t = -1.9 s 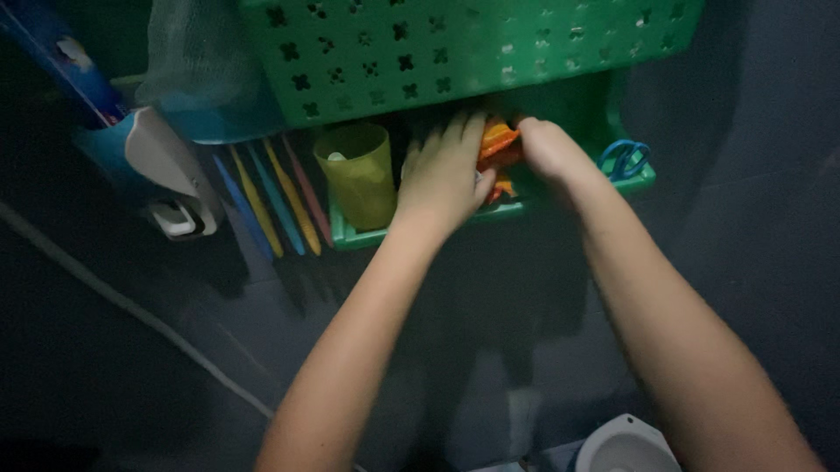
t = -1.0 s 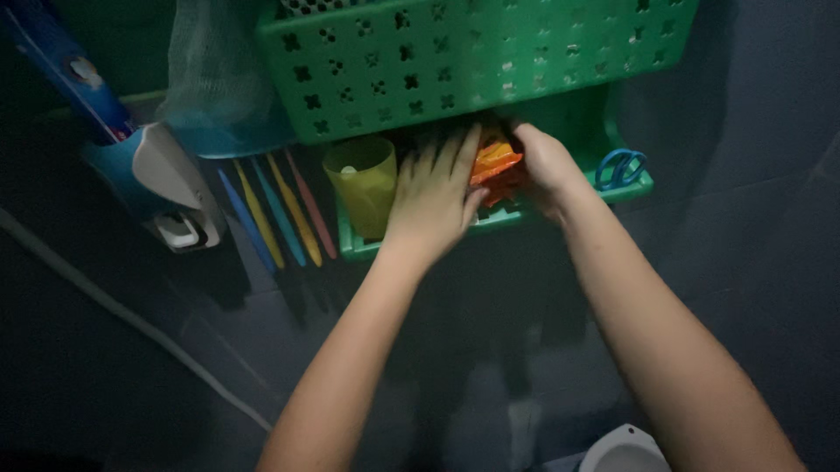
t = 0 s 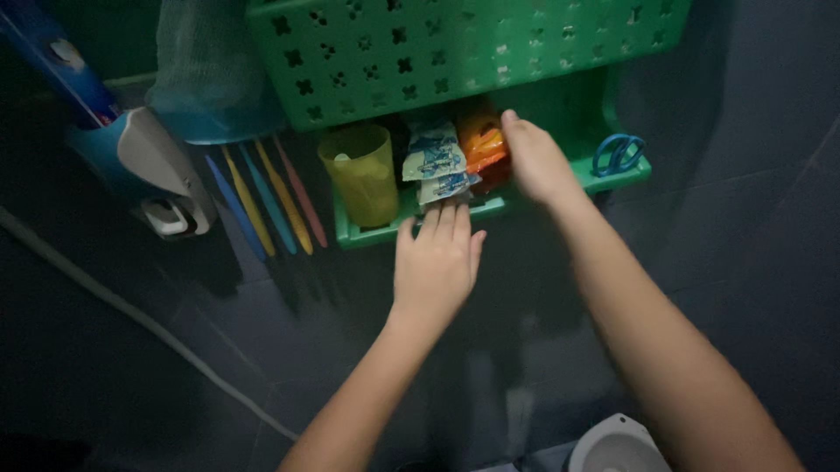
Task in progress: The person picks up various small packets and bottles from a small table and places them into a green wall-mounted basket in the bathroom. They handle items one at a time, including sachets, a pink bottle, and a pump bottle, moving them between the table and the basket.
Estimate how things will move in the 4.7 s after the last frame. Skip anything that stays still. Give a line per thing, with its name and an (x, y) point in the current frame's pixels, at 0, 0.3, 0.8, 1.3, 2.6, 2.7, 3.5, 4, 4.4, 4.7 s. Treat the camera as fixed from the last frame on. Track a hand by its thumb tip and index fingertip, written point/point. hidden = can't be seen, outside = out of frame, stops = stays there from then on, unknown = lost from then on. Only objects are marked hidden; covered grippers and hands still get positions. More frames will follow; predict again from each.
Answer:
stack of white and blue patterned packets: (438, 165) (435, 155) (434, 155) (425, 152) (420, 175) (420, 175) hidden hidden hidden hidden
left hand: (481, 234)/(460, 201) (475, 232)/(459, 188) (505, 209)/(489, 154) (488, 186)/(473, 131) (581, 288)/(577, 247) (625, 340)/(620, 297) unknown
right hand: (510, 113)/(495, 141) (508, 112)/(494, 139) (509, 109)/(489, 140) (521, 111)/(499, 138) (613, 211)/(602, 176) (664, 268)/(655, 232) unknown

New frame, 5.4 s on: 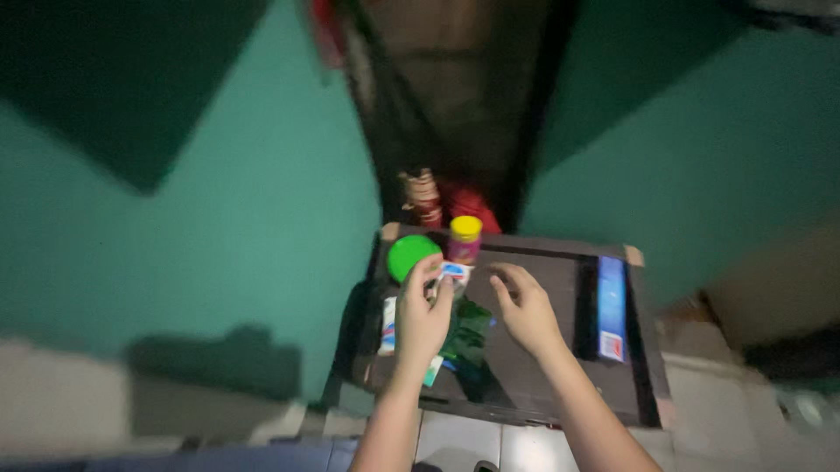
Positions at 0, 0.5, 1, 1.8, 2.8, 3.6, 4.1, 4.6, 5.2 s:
white Safeguard soap packet: (390, 325) (457, 288) (437, 269) (421, 275) (400, 328) outside outside outside outside
white Safeguard soap packet: (453, 277) (496, 244) (473, 231) (467, 211) (415, 282) outside outside outside outside
left hand: (449, 279)/(439, 259) (453, 262)/(441, 248) (442, 260)/(430, 249) (429, 289)/(415, 279) (400, 326)/(386, 324) outside outside outside outside
right hand: (493, 280)/(492, 267) (500, 244)/(505, 229) (465, 229)/(485, 204) (470, 218)/(476, 197) (433, 296)/(413, 265) outside outside outside outside

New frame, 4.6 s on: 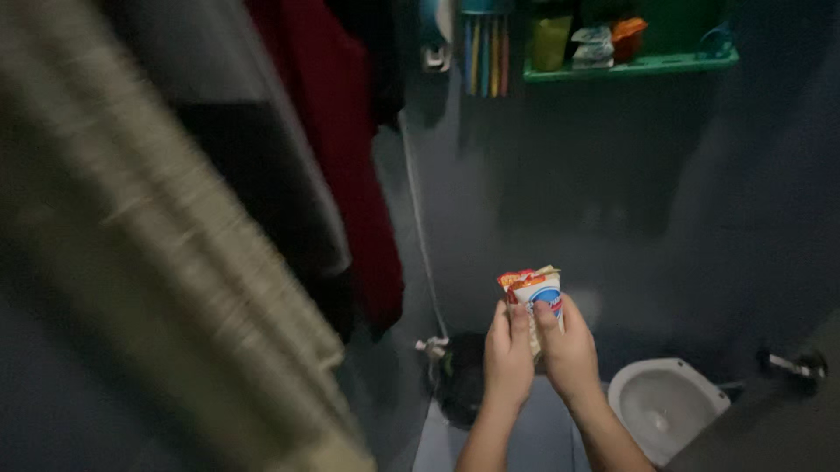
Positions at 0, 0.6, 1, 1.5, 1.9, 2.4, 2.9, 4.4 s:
white Safeguard soap packet: (512, 291) (567, 161) (590, 126) (611, 98) (598, 157) (616, 132) (629, 71) hidden
white Safeguard soap packet: (539, 304) (593, 177) (613, 142) (636, 100) (626, 90) (630, 86) hidden hidden
left hand: (517, 306)/(528, 298) (572, 169)/(583, 172) (604, 138)/(608, 137) (620, 102)/(633, 99) (586, 144)/(600, 141) (602, 139)/(618, 137) (610, 138)/(625, 138) outside
right hand: (541, 302)/(537, 296) (593, 174)/(586, 184) (626, 137)/(642, 132) (621, 134)/(640, 95) (624, 99)/(630, 84) (612, 160)/(610, 124) (621, 84)/(631, 63) outside

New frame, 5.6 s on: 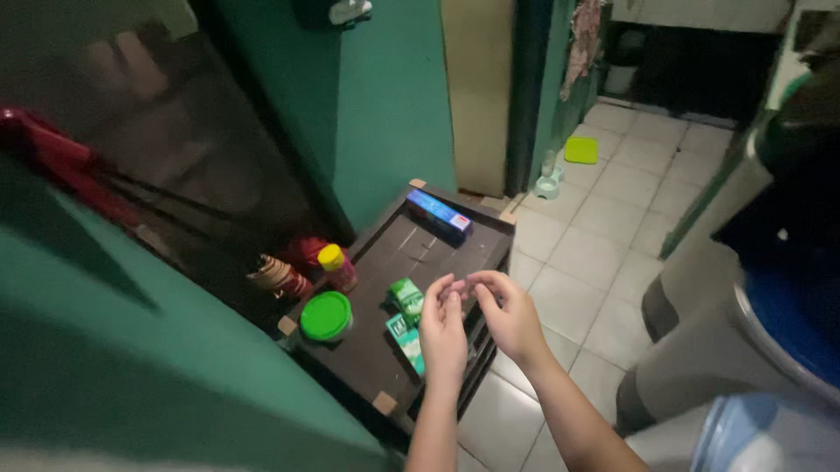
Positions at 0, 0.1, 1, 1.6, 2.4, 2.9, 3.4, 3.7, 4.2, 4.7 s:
green soap packet: (408, 299) (408, 299) (471, 228) (464, 208) (445, 223) (447, 264) outside outside outside hidden
blue soap packet: hidden hidden (498, 180) (498, 180) (470, 176) (508, 225) outside outside outside hidden
left hand: (454, 295)/(454, 278) (456, 274)/(454, 260) (451, 197)/(443, 195) (460, 196)/(453, 202) (445, 211)/(441, 220) (502, 246)/(460, 259) outside outside outside unknown
right hand: (479, 288)/(471, 280) (476, 265)/(472, 258) (467, 211)/(470, 193) (463, 180)/(451, 173) (468, 192)/(457, 169) (499, 233)/(477, 211) outside outside outside outside

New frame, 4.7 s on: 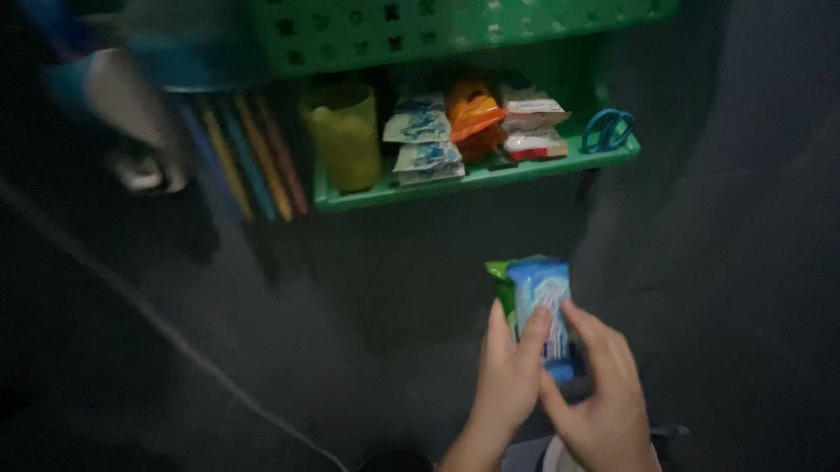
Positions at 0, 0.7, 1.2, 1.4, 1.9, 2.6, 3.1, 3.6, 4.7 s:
green soap packet: (504, 286) (505, 262) (521, 269) (524, 255) (635, 152) (643, 143) stops
blue soap packet: (546, 315) (587, 99) (582, 140) (639, 184) stops
left hand: (538, 307)/(540, 298) (505, 267)/(534, 272) (500, 269)/(533, 272) (495, 261)/(526, 248) (522, 286)/(561, 263) (493, 275)/(527, 260) (542, 64)/(556, 1) outside outside
right hand: (538, 369)/(567, 304) (591, 124)/(628, 87) (597, 108)/(603, 110) (561, 265)/(556, 237) (618, 189)/(633, 144) (603, 114)/(613, 94) outside outside outside

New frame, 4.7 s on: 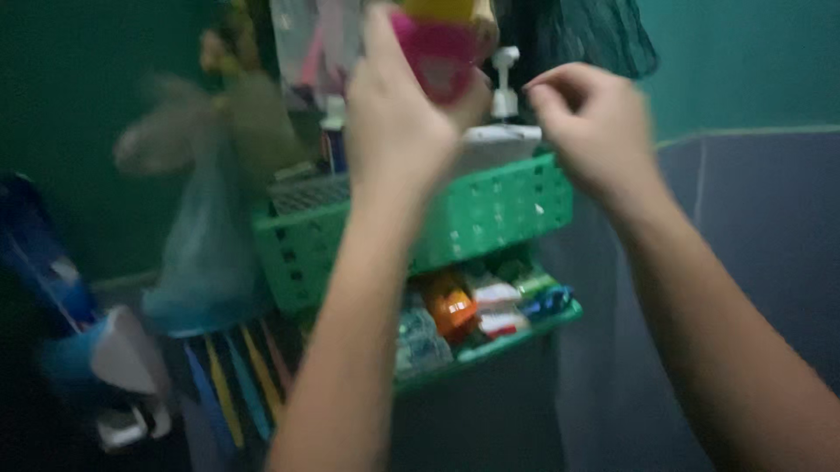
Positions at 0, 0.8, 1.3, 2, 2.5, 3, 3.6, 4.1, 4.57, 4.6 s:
pink bottle with yellow flip cap: (437, 46) outside outside hidden hidden hidden hidden hidden hidden hidden
left hand: (474, 82)/(397, 17) outside outside unknown
right hand: (538, 92)/(532, 90) outside outside unknown

